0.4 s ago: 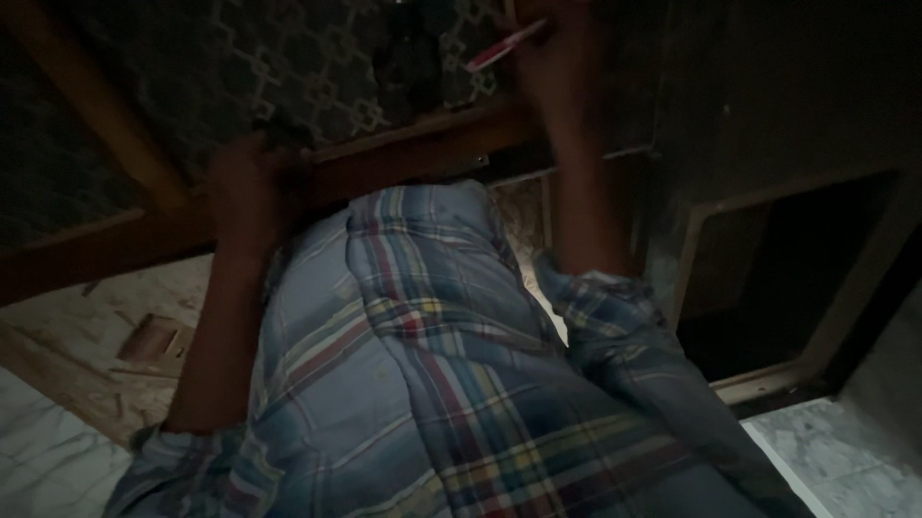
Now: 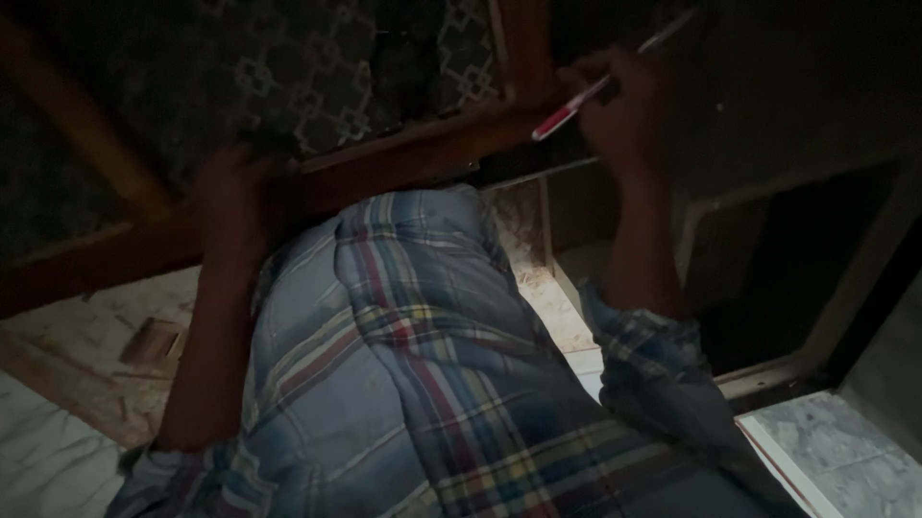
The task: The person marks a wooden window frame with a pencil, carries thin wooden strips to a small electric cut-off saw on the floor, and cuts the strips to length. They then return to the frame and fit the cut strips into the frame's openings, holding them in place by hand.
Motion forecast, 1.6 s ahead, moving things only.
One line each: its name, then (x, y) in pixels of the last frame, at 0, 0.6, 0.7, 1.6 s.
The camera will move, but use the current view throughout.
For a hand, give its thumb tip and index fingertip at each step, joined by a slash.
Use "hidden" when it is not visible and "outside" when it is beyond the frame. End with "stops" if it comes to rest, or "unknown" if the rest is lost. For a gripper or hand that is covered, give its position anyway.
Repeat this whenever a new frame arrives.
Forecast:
red and white pen: (605, 82) (583, 104) (582, 114) (572, 31)
wooden window frame with patterned panes: (274, 115) (274, 108) (272, 108) (99, 98)
left hand: (284, 181)/(282, 162) (283, 191)/(283, 173) (281, 188)/(278, 177) (321, 185)/(316, 162)
right hand: (569, 75)/(582, 67) (562, 127)/(551, 103) (559, 137)/(550, 115) (541, 52)/(565, 40)

